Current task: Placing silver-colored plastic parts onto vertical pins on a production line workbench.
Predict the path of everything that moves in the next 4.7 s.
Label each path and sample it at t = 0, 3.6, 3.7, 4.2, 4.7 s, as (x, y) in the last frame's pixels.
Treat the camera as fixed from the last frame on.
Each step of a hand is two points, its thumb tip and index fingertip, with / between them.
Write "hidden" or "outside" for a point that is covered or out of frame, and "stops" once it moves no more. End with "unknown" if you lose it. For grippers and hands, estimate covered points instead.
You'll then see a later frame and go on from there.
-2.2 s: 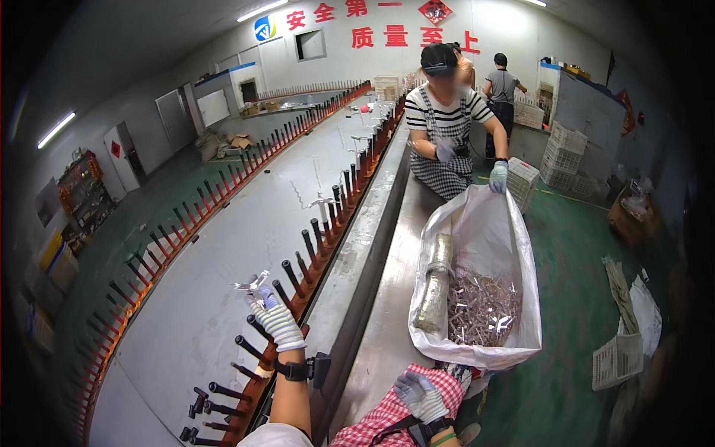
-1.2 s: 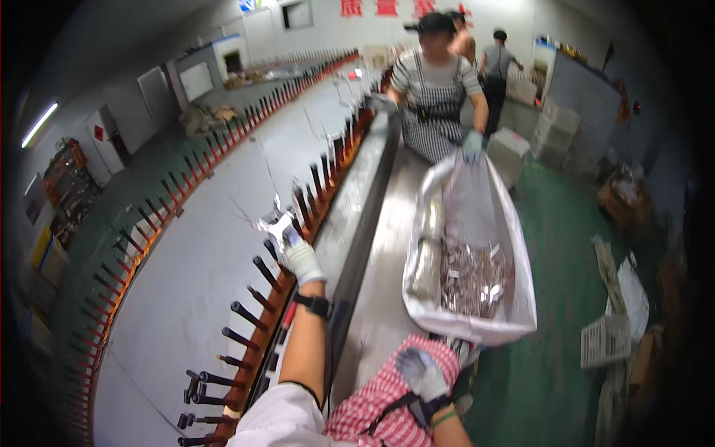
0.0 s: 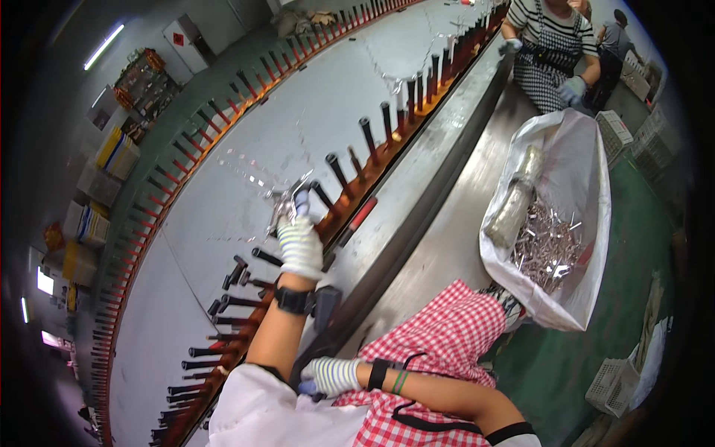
silver Y-shaped plastic sprue: hidden (359, 78) (359, 78) (350, 109) (312, 121)
left hand: (303, 213)/(301, 194) (452, 210)/(445, 189) (446, 199)/(437, 178) (375, 120)/(348, 114) (318, 127)/(315, 120)
right hand: (308, 389)/(310, 385) (452, 306)/(432, 304) (451, 307)/(432, 305) (446, 301)/(434, 301) (443, 301)/(428, 300)

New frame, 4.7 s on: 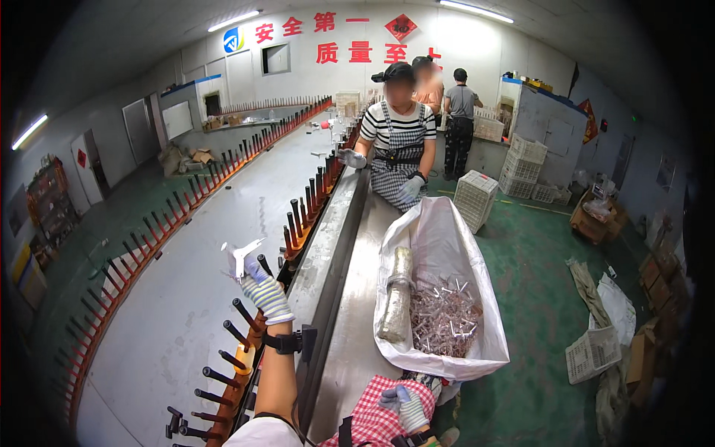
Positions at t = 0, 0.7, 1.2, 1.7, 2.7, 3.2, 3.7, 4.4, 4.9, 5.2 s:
bunch of silver plastic sprues: hidden hidden hidden hidden (255, 238) (255, 238) (255, 238) (255, 238) (193, 332) (240, 326)
left hand: (246, 260)/(239, 256) (415, 353)/(418, 338) (422, 394)/(410, 385) (423, 396)/(428, 392) (417, 393)/(423, 390) (416, 393)/(421, 391) (414, 392)/(419, 390) (252, 318)/(226, 311) (211, 327)/(205, 317) (263, 314)/(256, 305)
right hand: (400, 387)/(386, 393) (400, 391)/(387, 394) (412, 379)/(395, 379) (418, 379)/(400, 377) (419, 381)/(400, 377) (418, 382)/(399, 377) (418, 385)/(397, 378) (414, 385)/(393, 383) (410, 387)/(396, 385) (413, 388)/(390, 386)

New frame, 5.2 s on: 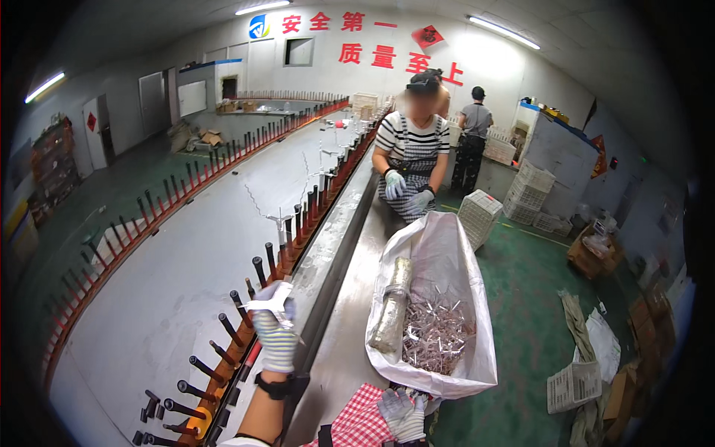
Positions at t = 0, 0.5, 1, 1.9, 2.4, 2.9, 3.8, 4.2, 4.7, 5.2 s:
bunch of silver plastic sprues: (274, 302) (267, 278) (212, 293) (266, 247) (388, 256) hidden hidden hidden hidden hidden
silver Y-shaped plastic sprue: hidden hidden hidden hidden (310, 224) (310, 224) (310, 224) (310, 224) (208, 335) (275, 316)
left hand: (285, 297)/(276, 286) (284, 279)/(281, 274) (222, 288)/(220, 282) (279, 246)/(269, 241) (387, 276)/(386, 255) (407, 412)/(396, 401) (416, 431)/(422, 422) (352, 371)/(334, 348) (222, 324)/(210, 317) (314, 324)/(310, 303)

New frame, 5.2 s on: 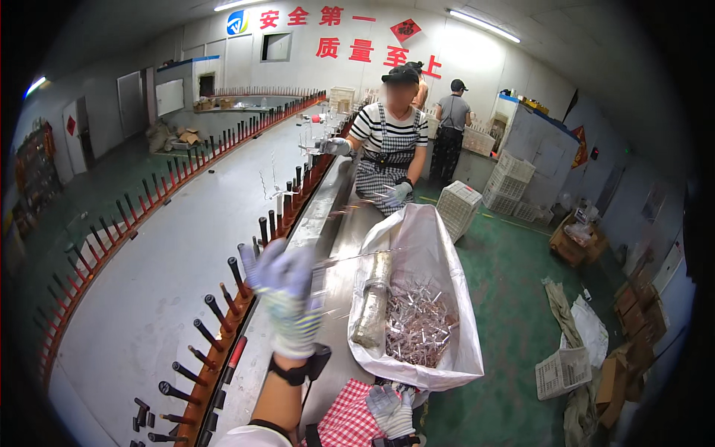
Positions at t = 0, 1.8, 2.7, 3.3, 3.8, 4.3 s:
silver Y-shaped plastic sprue: (277, 194) (240, 250) hidden hidden hidden hidden
bunch of silver plastic sprues: hidden (280, 209) (280, 209) (180, 295) (262, 335) (297, 363)
left hand: (319, 278)/(317, 251) (279, 280)/(259, 253) (281, 321)/(257, 297) (203, 290)/(184, 279) (283, 323)/(276, 306) (307, 355)/(311, 346)
right hand: (410, 391)/(388, 387) (407, 395)/(388, 390) (405, 404)/(383, 398) (406, 401)/(385, 400) stops

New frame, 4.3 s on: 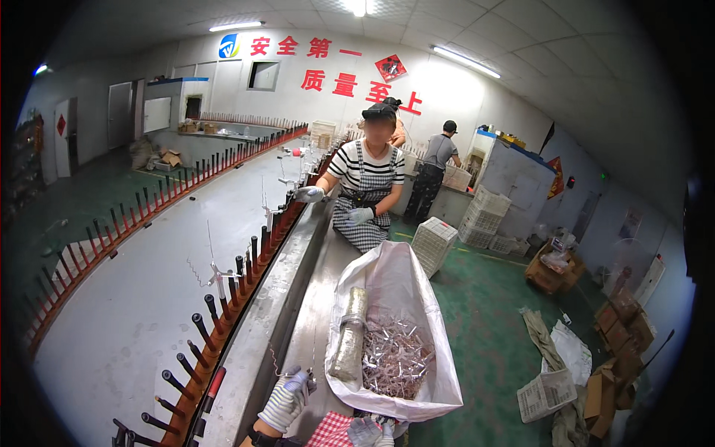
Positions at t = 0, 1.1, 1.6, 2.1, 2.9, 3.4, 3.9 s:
bunch of silver plastic sprues: (299, 379) (159, 350) (224, 298) (194, 304) hidden hidden hidden
left hand: (302, 377)/(304, 369) (173, 357)/(164, 343) (227, 308)/(227, 297) (209, 309)/(208, 304) (354, 381)/(361, 364) (330, 401)/(329, 384) (251, 311)/(231, 293)

